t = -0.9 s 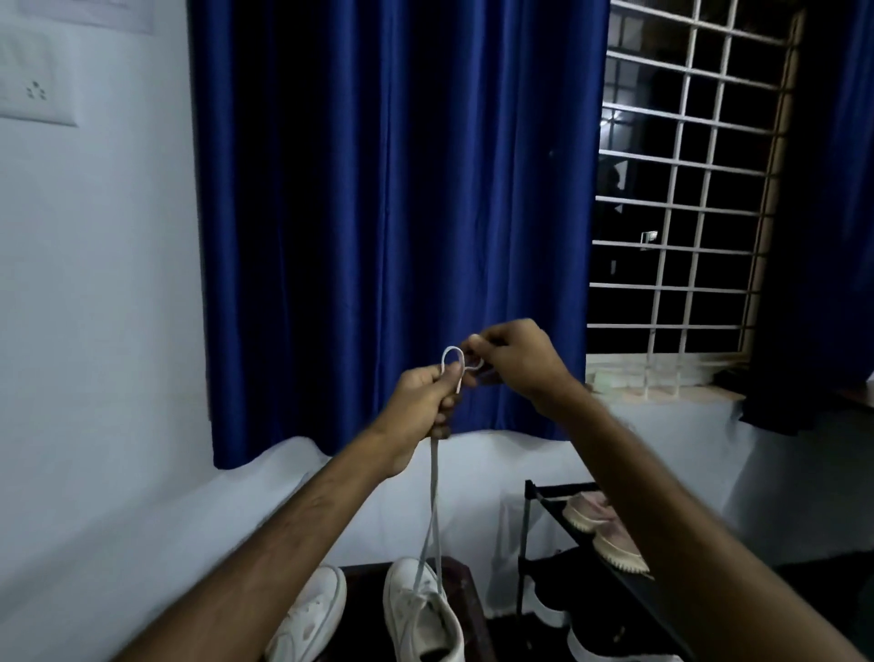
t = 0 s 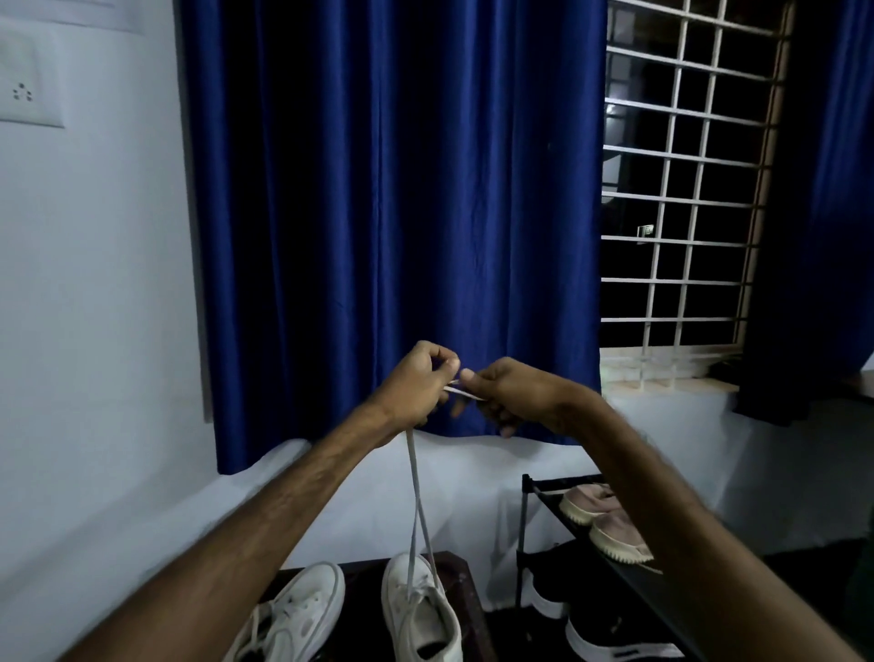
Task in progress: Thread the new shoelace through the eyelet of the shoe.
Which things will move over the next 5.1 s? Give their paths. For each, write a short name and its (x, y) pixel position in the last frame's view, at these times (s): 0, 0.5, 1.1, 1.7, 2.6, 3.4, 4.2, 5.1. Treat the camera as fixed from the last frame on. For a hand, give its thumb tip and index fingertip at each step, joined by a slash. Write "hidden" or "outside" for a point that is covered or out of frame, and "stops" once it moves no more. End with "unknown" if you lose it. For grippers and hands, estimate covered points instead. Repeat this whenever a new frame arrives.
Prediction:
white sneaker: (421, 614) (421, 614) (421, 614) (421, 614) (421, 614) outside outside (404, 661)
white shoelace: (414, 457) (432, 470) (415, 522) (392, 548) (423, 541) (437, 575) (394, 605) (402, 602)
left hand: (455, 352)/(456, 361) (454, 397)/(461, 421) (438, 447)/(454, 460) (417, 491)/(411, 516) (438, 503)/(414, 491) (431, 608)/(426, 585) (407, 606)/(386, 580) (423, 611)/(386, 585)
right hand: (457, 368)/(454, 413) (488, 366)/(490, 397) (445, 479)/(435, 477) (425, 482)/(391, 504) (453, 470)/(406, 493) (479, 497)/(476, 514) (415, 612)/(418, 613) (434, 607)/(424, 584)

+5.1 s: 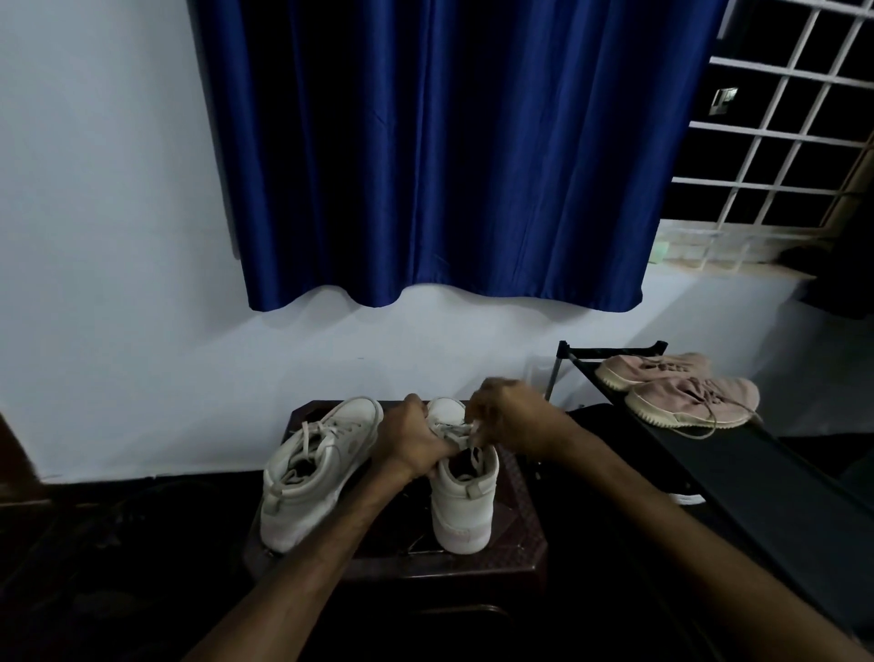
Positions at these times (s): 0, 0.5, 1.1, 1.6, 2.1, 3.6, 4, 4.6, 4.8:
white sneaker: (462, 480) (461, 484) (456, 470) (429, 464) (435, 464) (427, 457) (433, 459) (720, 397) (869, 445)
white sneaker: (317, 472) (317, 472) (330, 471) (366, 462) (374, 463) (369, 459) (370, 461) (649, 374) (767, 396)
white shoelace: (457, 431) (454, 435) (439, 441) stops
left hand: (467, 443)/(430, 419) (458, 434)/(430, 424) (329, 473)/(305, 452) (401, 494)/(390, 467) (389, 509)/(383, 481) (390, 515)/(383, 493) (392, 513)/(385, 488) (602, 435)/(606, 422) (702, 443)/(693, 420)
right hand: (477, 441)/(468, 422) (484, 472)/(464, 473) (442, 483)/(462, 479) (427, 486)/(435, 492) (422, 490)/(431, 489) (413, 491)/(435, 480) (434, 541)/(425, 507) (622, 473)/(643, 456) (737, 488)/(745, 476)

